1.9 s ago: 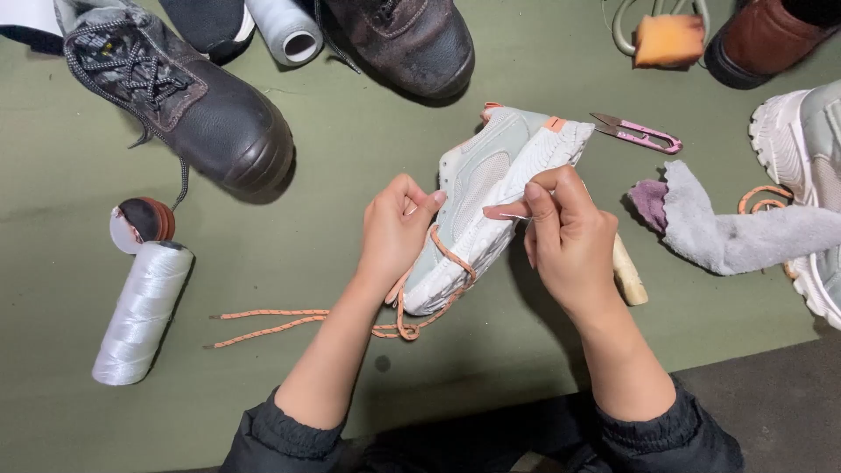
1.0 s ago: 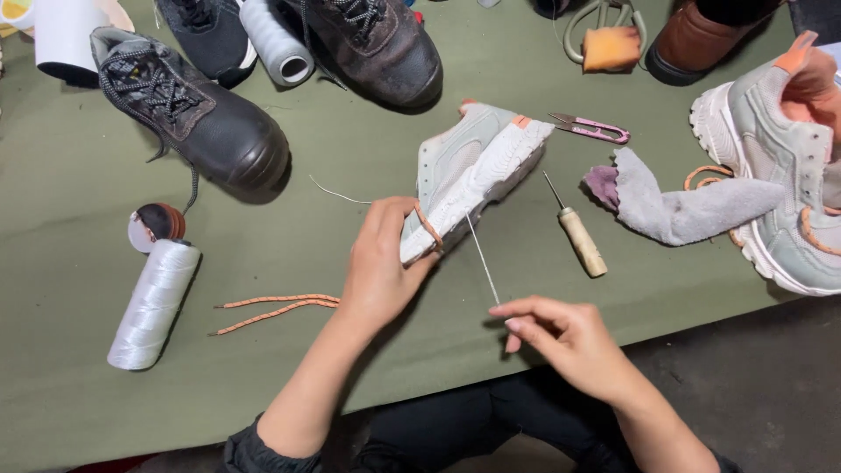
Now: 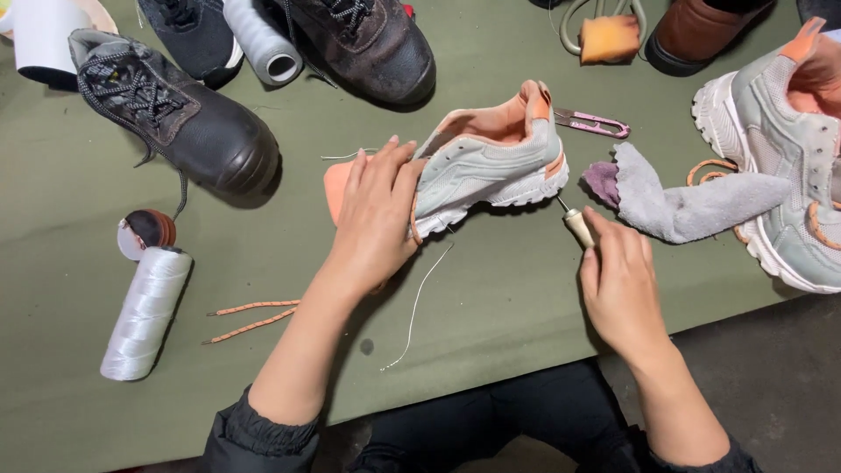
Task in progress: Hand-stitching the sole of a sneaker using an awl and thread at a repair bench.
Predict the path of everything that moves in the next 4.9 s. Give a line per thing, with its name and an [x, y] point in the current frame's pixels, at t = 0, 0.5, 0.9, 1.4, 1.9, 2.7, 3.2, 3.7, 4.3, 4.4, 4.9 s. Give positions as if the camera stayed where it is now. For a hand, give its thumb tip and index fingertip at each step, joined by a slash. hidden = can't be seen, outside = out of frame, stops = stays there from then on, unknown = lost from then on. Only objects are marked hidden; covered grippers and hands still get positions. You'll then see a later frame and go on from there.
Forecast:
grey and orange sneaker: [463, 168] [467, 181] [480, 172] [492, 136] [489, 134] [490, 136] [490, 136] [489, 135] [492, 146] [492, 147] [492, 154]
wooden-handled awl: [577, 225] [596, 238] [623, 235] [536, 199] [491, 188] [481, 185] [485, 185] [486, 189] [481, 185] [479, 187] [490, 199]
left hand: [412, 241]/[424, 165] [465, 225]/[431, 216] [457, 177]/[443, 182] [473, 144]/[419, 142] [462, 143]/[423, 146] [462, 144]/[437, 144] [464, 145]/[436, 145] [464, 146]/[437, 147] [467, 151]/[465, 127] [468, 152]/[464, 133] [471, 156]/[467, 141]
right hand: [590, 252]/[588, 211] [609, 261]/[608, 226] [638, 262]/[640, 227] [559, 240]/[554, 205] [512, 226]/[507, 207] [506, 222]/[503, 204] [509, 222]/[505, 202] [509, 226]/[507, 207] [515, 220]/[509, 202] [513, 217]/[508, 203] [527, 230]/[522, 216]

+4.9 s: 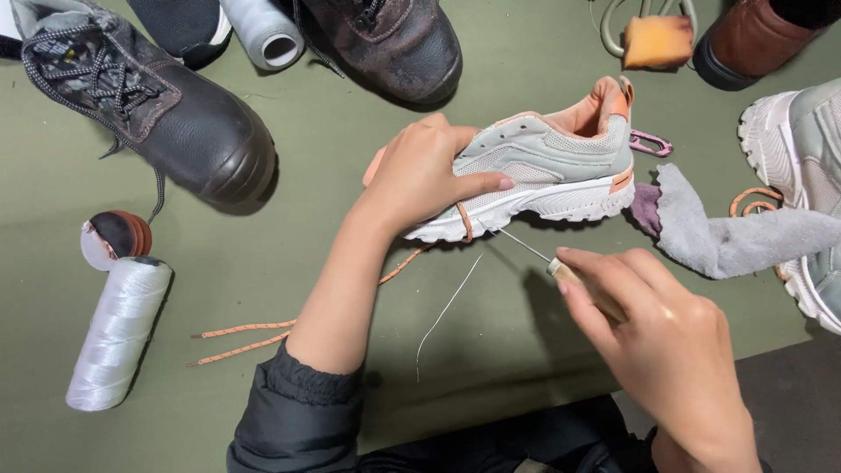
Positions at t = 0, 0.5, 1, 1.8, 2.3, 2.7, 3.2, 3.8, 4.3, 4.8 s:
grey and orange sneaker: [520, 171] [522, 162] [523, 153] [521, 153] [519, 160] [519, 183] [511, 194] stops
wooden-handled awl: [561, 271] [579, 260] [551, 256] [544, 252] [536, 246] [526, 252] [513, 276] [513, 282] [510, 292] [502, 296]
left hand: [506, 181]/[498, 159] [501, 173]/[498, 146] [501, 171]/[474, 165] [501, 170]/[478, 162] [501, 175]/[488, 159] [503, 195]/[451, 190] [502, 221]/[495, 147] [509, 220]/[501, 169] stops
right hand: [569, 274]/[565, 258] [590, 272]/[592, 266] [564, 260]/[566, 257] [553, 258]/[555, 252] [542, 254]/[553, 255] [538, 251]/[565, 273] [522, 289]/[523, 277] [509, 289]/[509, 265] [514, 297]/[500, 274] [509, 301]/[493, 275]

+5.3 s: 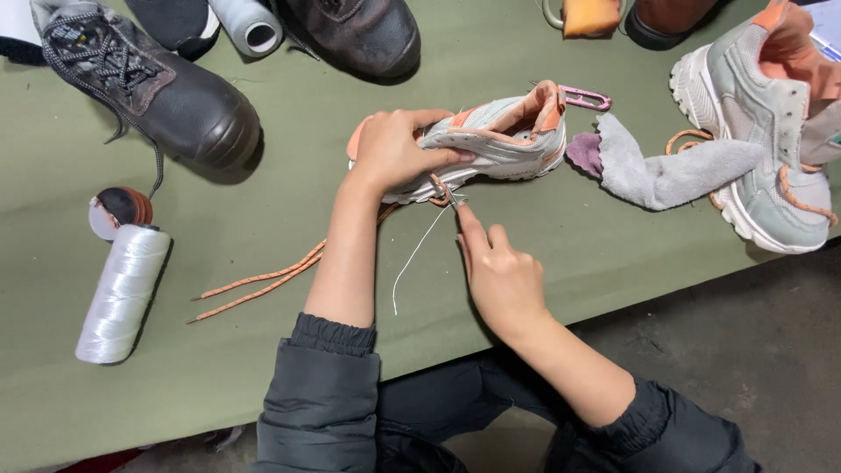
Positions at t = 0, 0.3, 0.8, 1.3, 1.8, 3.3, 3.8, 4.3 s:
wooden-handled awl: [461, 214] [459, 219] [473, 228] [470, 229] [473, 226] [459, 215] [470, 229] [466, 221]
right hand: [464, 238]/[458, 209] [457, 238]/[456, 207] [477, 226]/[460, 207] [471, 226]/[456, 211] [482, 231]/[460, 207] [478, 227]/[459, 203] [464, 225]/[456, 202] [473, 220]/[457, 199]

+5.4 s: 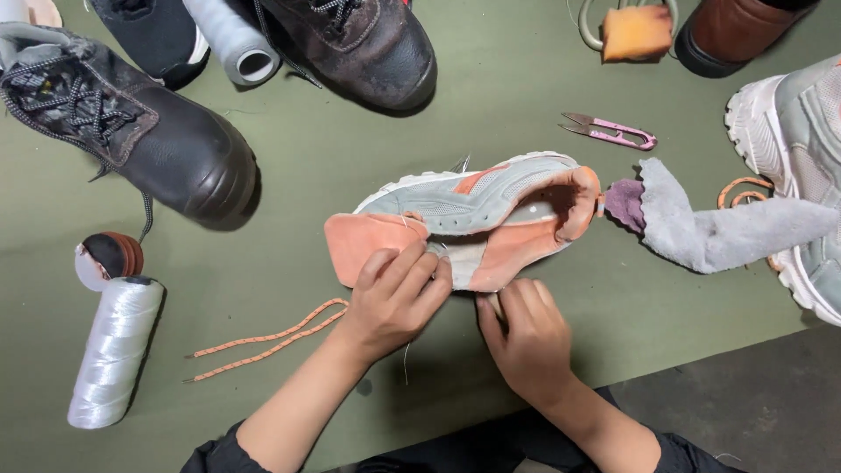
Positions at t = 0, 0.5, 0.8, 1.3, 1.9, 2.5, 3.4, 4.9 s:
grey and orange sneaker: [473, 223] [457, 231] [428, 257] [421, 254] [434, 263] [423, 273] [427, 275] [431, 268]
wooden-handled awl: [495, 304] [483, 303] [469, 319] hidden hidden hidden hidden hidden
left hand: [430, 268]/[439, 269] [458, 295]/[432, 275] [399, 313]/[411, 304] [345, 308]/[342, 306] [433, 335]/[422, 319] [378, 325]/[391, 334] [364, 301]/[380, 311] [414, 331]/[389, 323]
right hand: [486, 297]/[503, 318] [481, 305]/[488, 298] [471, 321]/[477, 315] [447, 306]/[439, 291] [467, 333]/[442, 320] [461, 337]/[450, 336] [460, 330]/[455, 333] [448, 332]/[450, 325]

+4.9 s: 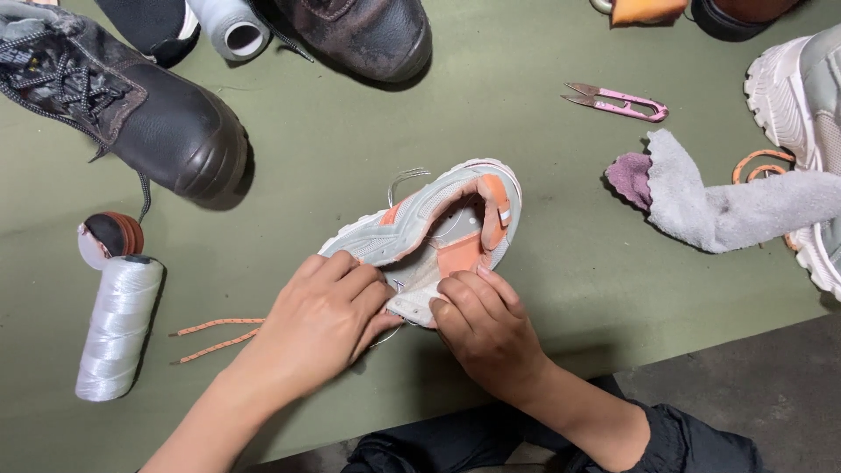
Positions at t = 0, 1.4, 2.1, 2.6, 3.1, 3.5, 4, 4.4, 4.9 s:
grey and orange sneaker: [418, 247] [438, 166] [448, 149] stops
left hand: [399, 310]/[375, 303] [426, 220]/[400, 213] [430, 206]/[399, 200] [434, 204]/[399, 197] [432, 205]/[396, 199] [433, 207]/[400, 198] [434, 207]/[401, 198] [435, 206]/[406, 192] [433, 203]/[408, 189]
right hand: [434, 312]/[437, 305] [459, 267]/[465, 250] [456, 250]/[465, 236] [458, 255]/[476, 250] [463, 263]/[475, 254] [465, 260]/[466, 256] [466, 264]/[469, 263] [469, 265]/[474, 264] [468, 274]/[487, 274]

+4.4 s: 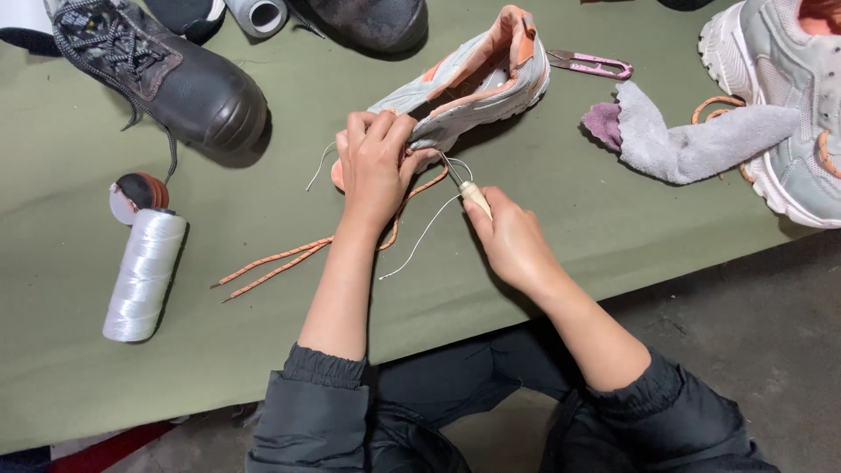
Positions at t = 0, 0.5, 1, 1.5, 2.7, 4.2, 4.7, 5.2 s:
grey and orange sneaker: [451, 99] [450, 101] [448, 89] [445, 93] [443, 98] [426, 91] [434, 99] [431, 101]
wooden-handled awl: [473, 197] [470, 198] [516, 192] [539, 143] [561, 167] [551, 167] [534, 146] [491, 130]
strand of white thread: [422, 235] [422, 235] [422, 235] [422, 235] [425, 232] [402, 224] stops
left hand: [438, 154]/[414, 141] [437, 153]/[415, 139] [437, 157]/[419, 124] [434, 143]/[419, 131] [419, 118]/[411, 129] [410, 114]/[364, 126] [414, 125]/[374, 133] [417, 126]/[378, 133]
right hand: [470, 208]/[475, 211] [470, 215]/[486, 216] [510, 210]/[517, 191] [538, 171]/[543, 139] [446, 155]/[451, 158] [556, 181]/[566, 162] [555, 159]/[542, 137] [521, 138]/[501, 121]

